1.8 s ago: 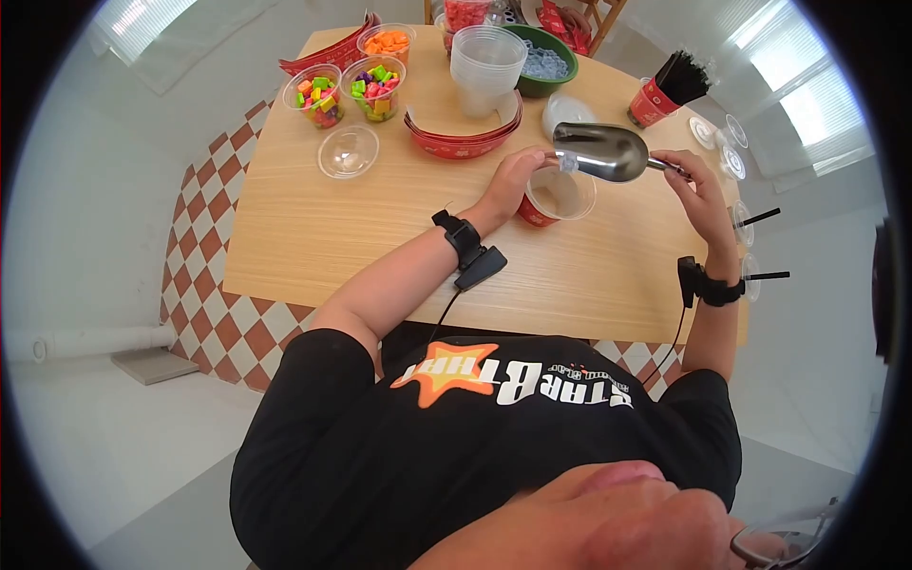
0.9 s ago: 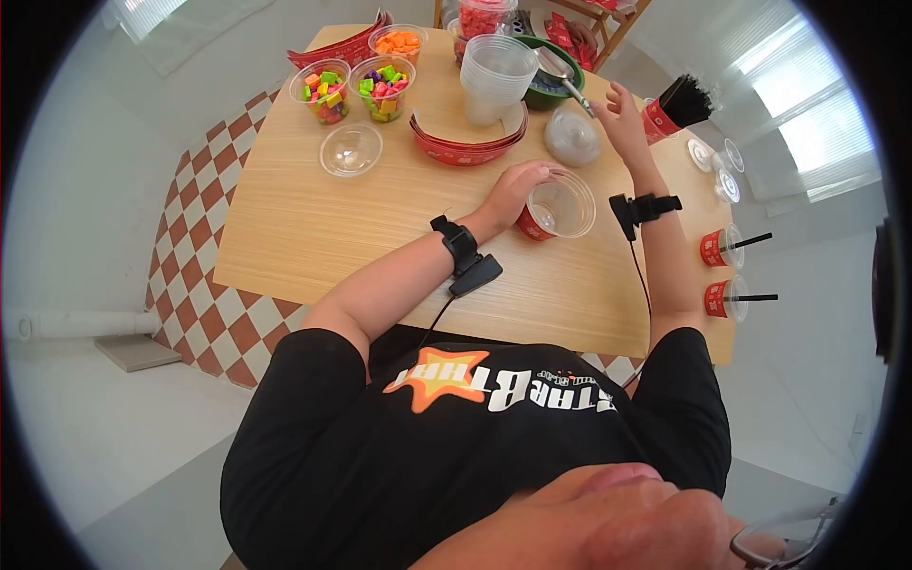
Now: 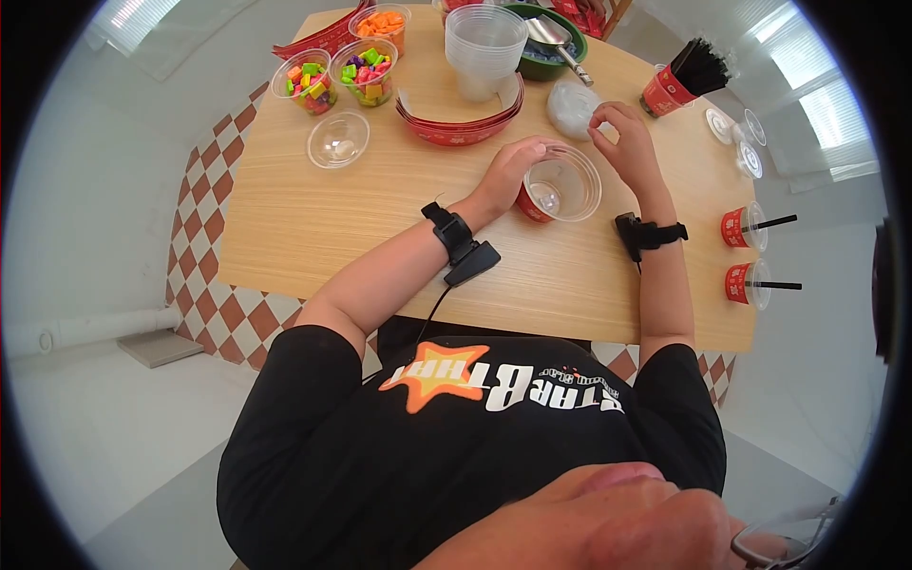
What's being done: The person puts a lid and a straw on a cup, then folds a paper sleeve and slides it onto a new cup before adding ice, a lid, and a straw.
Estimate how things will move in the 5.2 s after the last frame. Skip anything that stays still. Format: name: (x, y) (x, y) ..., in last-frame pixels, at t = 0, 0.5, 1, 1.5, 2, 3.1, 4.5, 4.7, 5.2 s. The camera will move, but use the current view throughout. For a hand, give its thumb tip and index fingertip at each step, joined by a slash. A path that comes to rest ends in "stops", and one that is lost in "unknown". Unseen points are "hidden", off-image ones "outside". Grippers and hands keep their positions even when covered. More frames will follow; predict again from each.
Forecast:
clear plastic cup: (559, 185) (553, 188) (553, 187) (549, 190) (552, 186) (558, 187) (694, 189) (712, 214) (719, 217)
red paper cup sleeve: (533, 205) (532, 205) (532, 204) (530, 204) (533, 203) (538, 204) (675, 193) (697, 219) (706, 223)
clear plastic lid: (574, 107) (591, 178) (562, 182) (553, 186) (559, 182) (563, 182) (706, 188) (725, 214) (728, 213)
black straw: hidden hidden hidden hidden hidden (665, 131) (731, 195) (752, 220) (753, 218)
right hand: (594, 131)/(598, 125) (615, 136)/(600, 124) (574, 194)/(576, 139) (557, 225)/(569, 145) (593, 167)/(606, 105) (743, 95)/(743, 83) (685, 204)/(722, 195) (710, 220)/(736, 225) (749, 219)/(753, 227)

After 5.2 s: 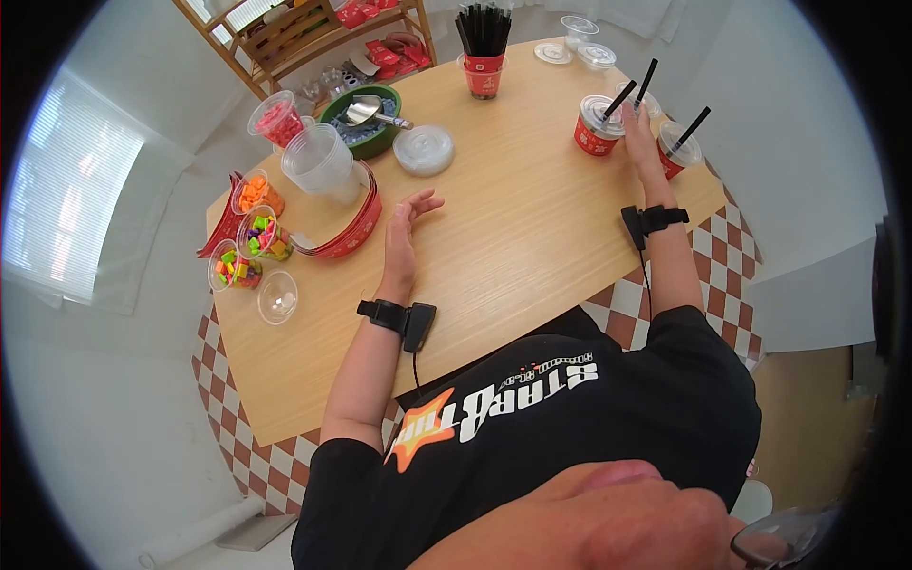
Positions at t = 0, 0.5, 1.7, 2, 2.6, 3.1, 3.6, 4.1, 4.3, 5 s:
clear plastic cup: (598, 125) (598, 125) (580, 101) (572, 93) (568, 93) (553, 143) stops
red paper cup sleeve: (593, 140) (593, 140) (571, 117) (570, 115) (574, 117) (541, 162) (569, 187) (573, 231) (584, 235) (564, 243)
clear plastic lid: (603, 115) (603, 115) (584, 93) (575, 82) (570, 83) (554, 134) stops
black straw: (618, 100) (618, 100) (594, 83) (579, 57) (574, 59) (554, 110) stops
left hand: (400, 204)/(433, 193) (399, 203)/(433, 193) (401, 202)/(436, 195) (402, 203)/(437, 193) (404, 203)/(436, 193) (429, 206)/(441, 197) (509, 225)/(514, 218) (563, 217)/(550, 187) (558, 214)/(549, 178) (588, 253)/(578, 205)
right hand: (619, 103)/(634, 104) (621, 91)/(643, 93) (589, 118)/(607, 91) (571, 107)/(591, 80) (562, 98)/(577, 82) (558, 162)/(570, 115) (600, 197)/(603, 189) (595, 255)/(605, 234) (636, 220)/(627, 188) (585, 277)/(611, 189)

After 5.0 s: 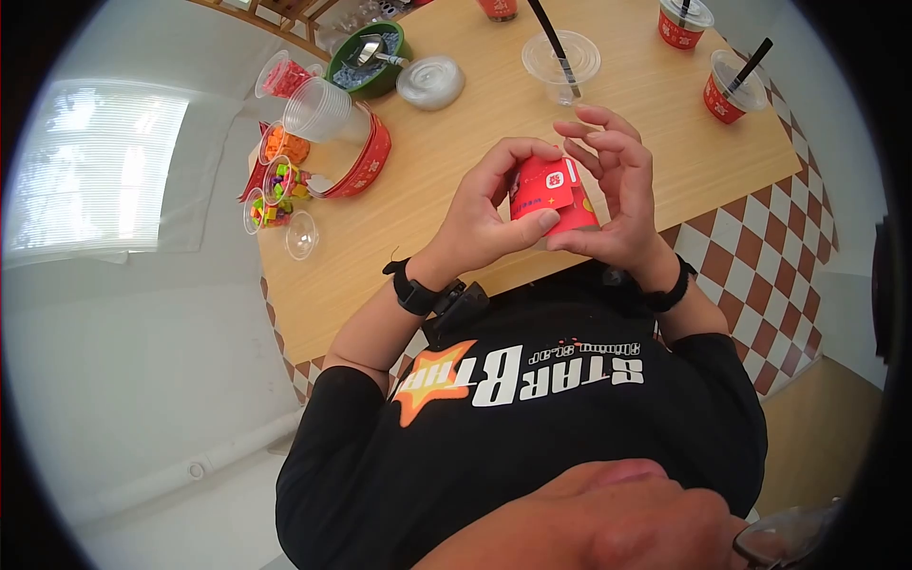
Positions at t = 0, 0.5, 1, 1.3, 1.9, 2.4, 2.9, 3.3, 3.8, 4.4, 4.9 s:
clear plastic cup: (560, 67) (560, 67) (560, 67) (560, 67) (560, 67) (560, 67) (560, 67) (560, 67) (560, 67) (553, 57) (506, 136)
red paper cup sleeve: (551, 194) (547, 192) (546, 196) (541, 188) (540, 194) (540, 192) (537, 197) (536, 195) (533, 159) (525, 142) (507, 161)
clear plastic lid: (560, 57) (560, 57) (560, 57) (560, 57) (560, 57) (560, 57) (560, 57) (560, 57) (560, 57) (555, 45) (508, 128)
black straw: (547, 30) (547, 30) (547, 30) (547, 30) (547, 30) (547, 30) (547, 30) (547, 30) (547, 30) (554, 20) (496, 103)
left hand: (555, 216)/(553, 151) (551, 232)/(530, 133) (543, 250)/(549, 174) (538, 237)/(537, 151) (557, 262)/(551, 186) (562, 228)/(559, 169) (526, 168)/(533, 157) (524, 166)/(531, 157) (515, 141)/(525, 138) (456, 115)/(512, 99) (454, 116)/(511, 95)
right hand: (547, 245)/(586, 133) (578, 264)/(571, 116) (563, 232)/(565, 114) (560, 229)/(581, 153) (551, 253)/(584, 186) (550, 211)/(573, 170) (551, 169)/(558, 161) (545, 168)/(558, 165) (559, 111)/(574, 87) (549, 80)/(570, 38) (511, 169)/(520, 116)

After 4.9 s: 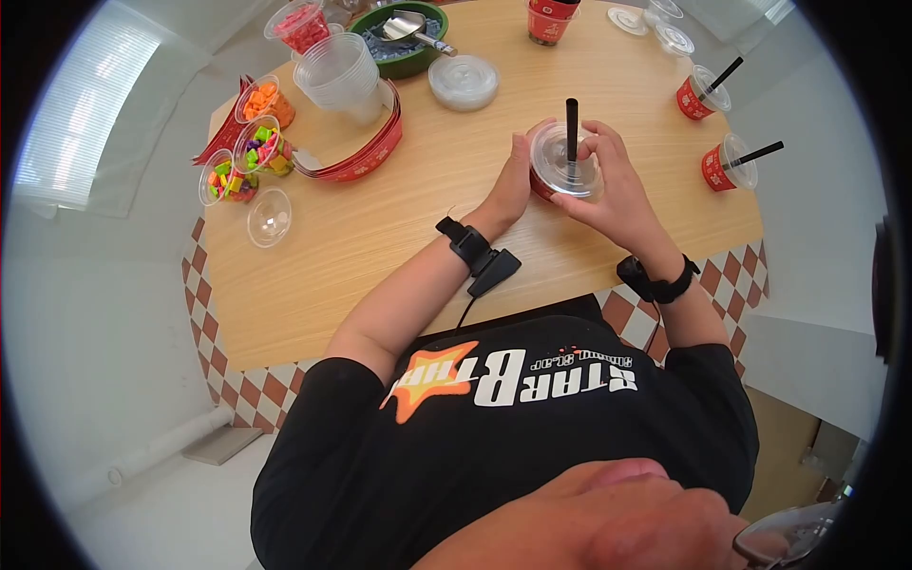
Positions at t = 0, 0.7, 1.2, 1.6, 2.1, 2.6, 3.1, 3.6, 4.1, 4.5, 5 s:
clear plastic cup: (563, 164) (659, 95) (667, 92) stops
red paper cup sleeve: (543, 185) (645, 106) (654, 101) stops
clear plastic lid: (569, 157) (668, 87) (674, 85) stops
black straw: (571, 131) (686, 66) stops
red paper cup sleeve: (352, 144) (352, 144) (352, 144) (352, 144) (352, 144) (352, 144) (352, 144) (362, 129) (375, 126) (384, 123) (470, 118)
left hand: (513, 128)/(558, 123) (516, 128)/(547, 119) (524, 130)/(558, 129) (533, 132)/(562, 132) (529, 131)/(560, 133) (529, 131)/(560, 136) (514, 156)/(500, 130) (380, 151)/(368, 152) (385, 151)/(372, 150) (388, 143)/(380, 142) (432, 141)/(422, 122)
right hand: (561, 197)/(584, 150) (648, 107)/(678, 90) (660, 103)/(687, 84) (648, 120)/(683, 92) (693, 96)/(709, 101) (722, 96)/(708, 94) (630, 102)/(640, 79) (489, 148)/(483, 124) (470, 164)/(464, 154) (468, 160)/(462, 130) (539, 95)/(538, 72)

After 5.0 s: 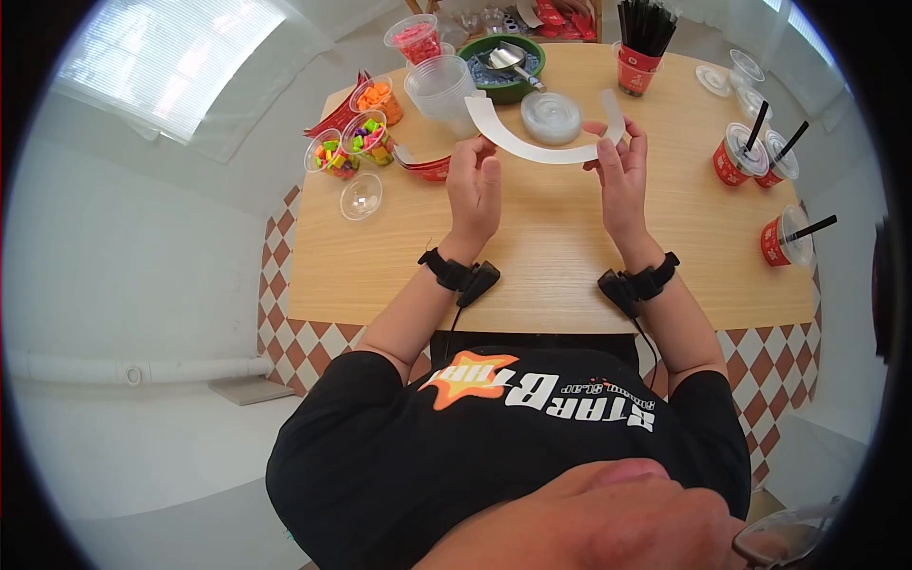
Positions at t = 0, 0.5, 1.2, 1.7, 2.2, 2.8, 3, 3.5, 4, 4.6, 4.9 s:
red paper cup sleeve: (546, 150) (533, 167) (529, 176) (524, 187) (535, 204) (539, 207) (534, 198) stops
left hand: (505, 161)/(501, 144) (481, 164)/(498, 133) (500, 189)/(524, 159) (507, 189)/(528, 167) (528, 186)/(537, 183) (530, 191)/(544, 187) (525, 188)/(538, 178) (523, 186)/(534, 175) (522, 183)/(532, 172) (523, 184)/(539, 175) (511, 171)/(530, 157)
right hand: (600, 137)/(606, 117) (550, 180)/(550, 142) (546, 192)/(553, 147) (538, 194)/(541, 165) (548, 190)/(547, 177) (547, 192)/(553, 185) (548, 188)/(554, 177) (547, 186)/(553, 175) (546, 189)/(553, 172) (549, 175)/(554, 160) (573, 142)/(572, 133)

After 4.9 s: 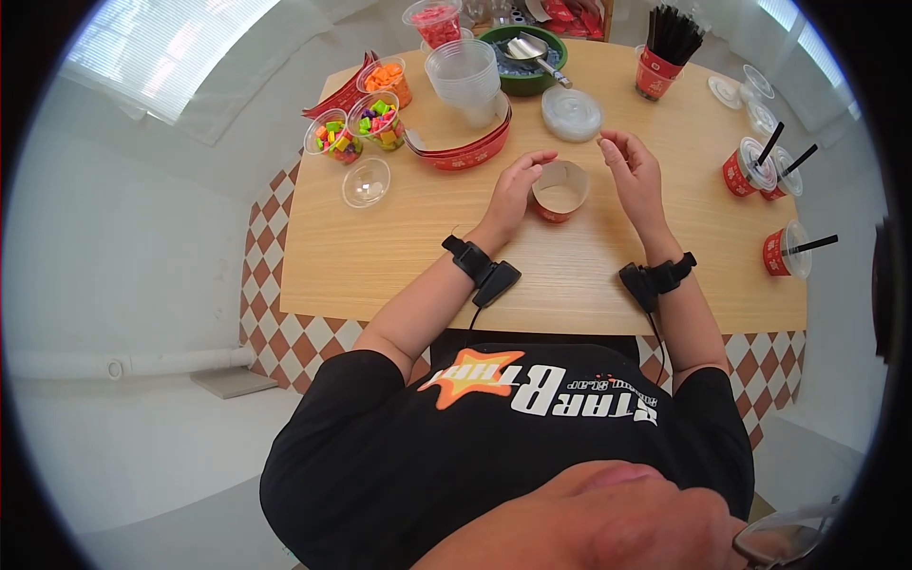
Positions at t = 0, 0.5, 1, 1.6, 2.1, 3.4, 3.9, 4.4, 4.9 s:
metal ice scoop: (530, 51) (530, 51) hidden hidden (527, 48) (525, 47) (526, 48) (550, 46) (603, 146)
red paper cup sleeve: (559, 192) (558, 198) (560, 197) (548, 209) stops
clear plastic cup: (463, 73) (460, 73) (466, 34) (559, 184) (565, 183) (565, 185) stops
left hand: (536, 166)/(554, 152) (540, 165)/(564, 160) (541, 164)/(565, 162) (517, 147)/(564, 154) (522, 151)/(561, 155) (524, 149)/(564, 158) (520, 148)/(561, 155) (528, 154)/(562, 156) (531, 158)/(564, 158)
right hand: (602, 142)/(599, 133) (479, 84)/(464, 64) (479, 61)/(480, 53) (579, 212)/(579, 204) (539, 72)/(557, 42) (543, 35)/(542, 31) (550, 49)/(556, 49) (579, 55)/(584, 55) (644, 140)/(643, 129)

